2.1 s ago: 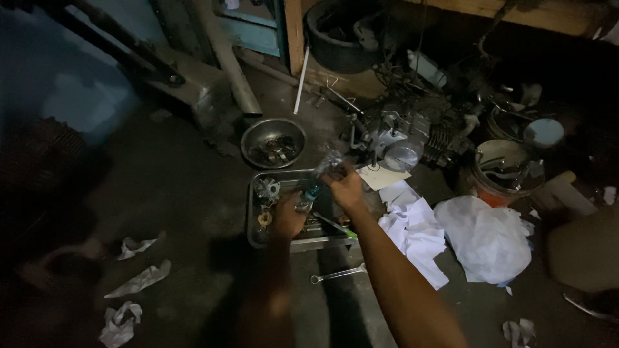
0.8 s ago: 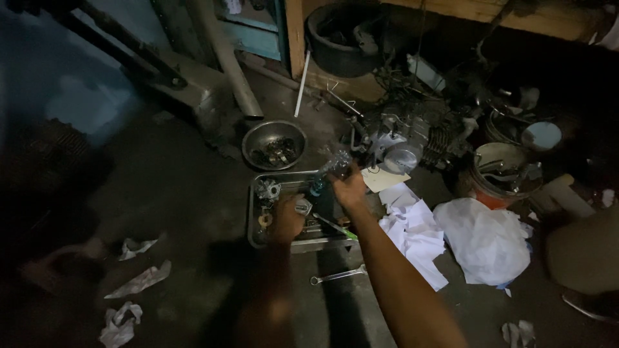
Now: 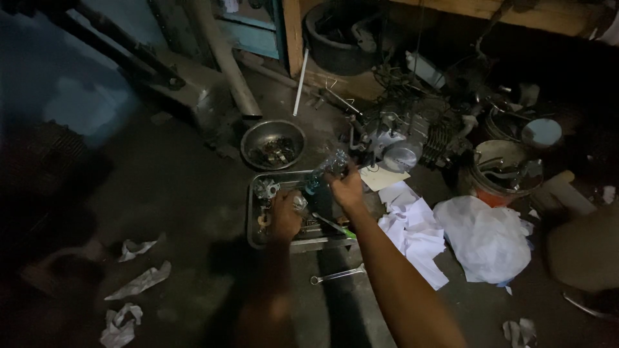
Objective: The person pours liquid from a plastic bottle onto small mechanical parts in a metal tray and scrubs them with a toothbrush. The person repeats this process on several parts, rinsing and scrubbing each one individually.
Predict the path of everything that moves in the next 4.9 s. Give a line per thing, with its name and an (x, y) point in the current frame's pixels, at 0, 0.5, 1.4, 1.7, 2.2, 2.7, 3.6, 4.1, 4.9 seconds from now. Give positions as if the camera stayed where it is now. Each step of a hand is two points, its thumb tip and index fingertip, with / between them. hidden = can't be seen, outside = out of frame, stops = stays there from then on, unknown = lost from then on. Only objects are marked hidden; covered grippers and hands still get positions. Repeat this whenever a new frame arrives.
clear plastic bottle with blue cap: (327, 172) (327, 173) (327, 173) (329, 174) (328, 173) (325, 177) (339, 181) (336, 187) (341, 192)
silver carburetor bowl: (299, 203) (304, 203) (304, 205) (303, 203) (301, 204) (297, 208) (293, 203) (270, 214) (266, 216)
left hand: (295, 193)/(295, 191) (299, 208)/(303, 199) (308, 212)/(303, 196) (307, 212)/(302, 193) (304, 210)/(297, 202) (297, 202)/(291, 208) (298, 207)/(292, 200) (277, 203)/(269, 199) (257, 219)/(249, 215)
right hand: (327, 177)/(336, 161) (329, 179)/(337, 166) (325, 178)/(333, 161) (326, 179)/(335, 162) (326, 178)/(337, 162) (322, 180)/(331, 169) (336, 173)/(342, 180) (343, 175)/(342, 184) (349, 181)/(340, 192)

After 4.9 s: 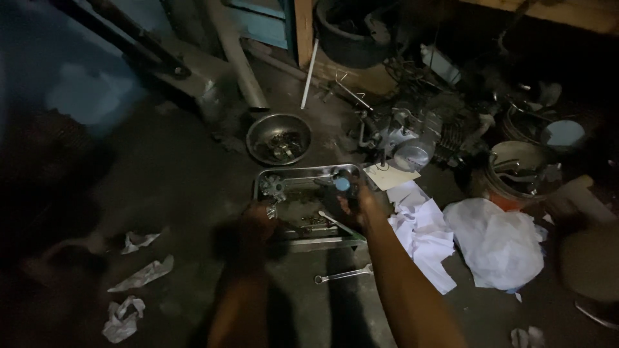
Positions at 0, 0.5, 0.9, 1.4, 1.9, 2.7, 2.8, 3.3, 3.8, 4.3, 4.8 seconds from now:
clear plastic bottle with blue cap: (346, 189) (363, 190) (376, 190) (381, 196) (362, 198) (354, 193) (352, 187) (353, 177) (349, 175) (345, 178) (340, 178)
left hand: (261, 213)/(253, 208) (277, 213)/(270, 206) (286, 203)/(283, 202) (295, 203)/(294, 205) (310, 197)/(309, 188) (306, 185)/(313, 189) (303, 184)/(309, 188) (318, 186)/(321, 192) (312, 186)/(314, 192) (311, 201)/(311, 196) (313, 207)/(312, 204)
right hand: (355, 178)/(345, 188) (372, 177)/(366, 184) (387, 178)/(375, 187) (394, 182)/(379, 191) (373, 179)/(363, 191) (351, 174)/(350, 181) (361, 173)/(364, 180) (348, 175)/(364, 179) (345, 175)/(359, 174) (342, 178)/(356, 176) (341, 178)/(353, 177)

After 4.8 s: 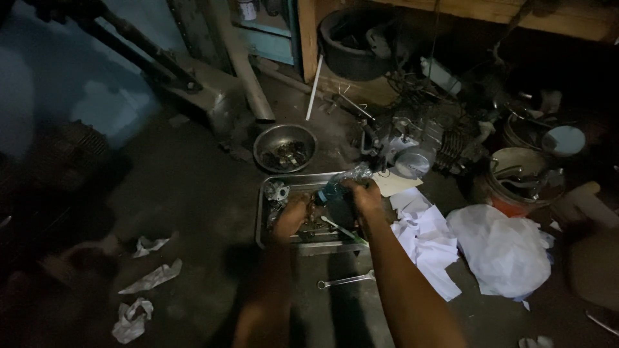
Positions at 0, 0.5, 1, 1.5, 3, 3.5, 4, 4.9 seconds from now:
clear plastic bottle with blue cap: (343, 183) (342, 184) (343, 184) (341, 187) (344, 199) stops
white and green toothbrush: (341, 230) (341, 230) (341, 230) (341, 230) (341, 230) (334, 217) (310, 207) (315, 205)
small thin brass part: (311, 205) (311, 207) (310, 208) (308, 208) (307, 209) (303, 203) (291, 194) (296, 191)
left hand: (317, 211)/(316, 208) (308, 197)/(311, 195) (306, 200)/(314, 196) (303, 203)/(308, 189) (306, 204)/(305, 193) (303, 197)/(301, 191) (286, 188)/(282, 185) (292, 190)/(291, 181)
right hand: (344, 182)/(357, 182) (337, 182)/(349, 182) (345, 184)/(352, 185) (344, 187)/(351, 188) (362, 220)/(368, 228) (346, 219)/(352, 208) (314, 218)/(319, 217) (323, 209)/(319, 200)

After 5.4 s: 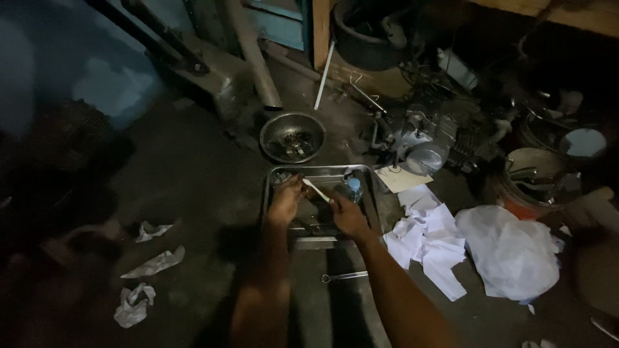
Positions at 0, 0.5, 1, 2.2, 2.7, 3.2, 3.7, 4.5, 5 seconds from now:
white and green toothbrush: (326, 198) (326, 199) (325, 199) (323, 205) stops
right hand: (329, 199)/(328, 196) (331, 202)/(328, 197) (332, 202)/(329, 196) (332, 217)/(330, 198) (330, 215)/(330, 197) (322, 206)/(323, 195) (321, 207)/(319, 207) (330, 216)/(324, 206) (326, 213)/(322, 202)

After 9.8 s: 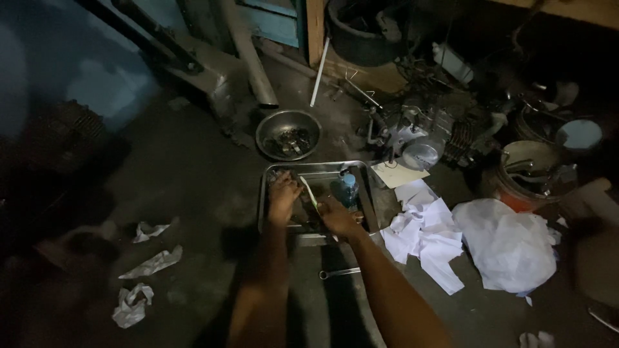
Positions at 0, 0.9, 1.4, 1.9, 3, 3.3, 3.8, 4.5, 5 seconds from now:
left hand: (298, 184)/(290, 171) (297, 179)/(295, 171) (304, 183)/(297, 173) (294, 183)/(288, 166) (280, 175)/(275, 172) (291, 171)/(290, 173) (302, 184)/(302, 177) stops
right hand: (318, 206)/(317, 203) (317, 203)/(316, 201) (317, 203)/(319, 201) (317, 202)/(314, 199) (317, 199)/(316, 197) (317, 194)/(316, 192) (318, 195)/(317, 190) (320, 197)/(319, 192) (327, 203)/(324, 200)

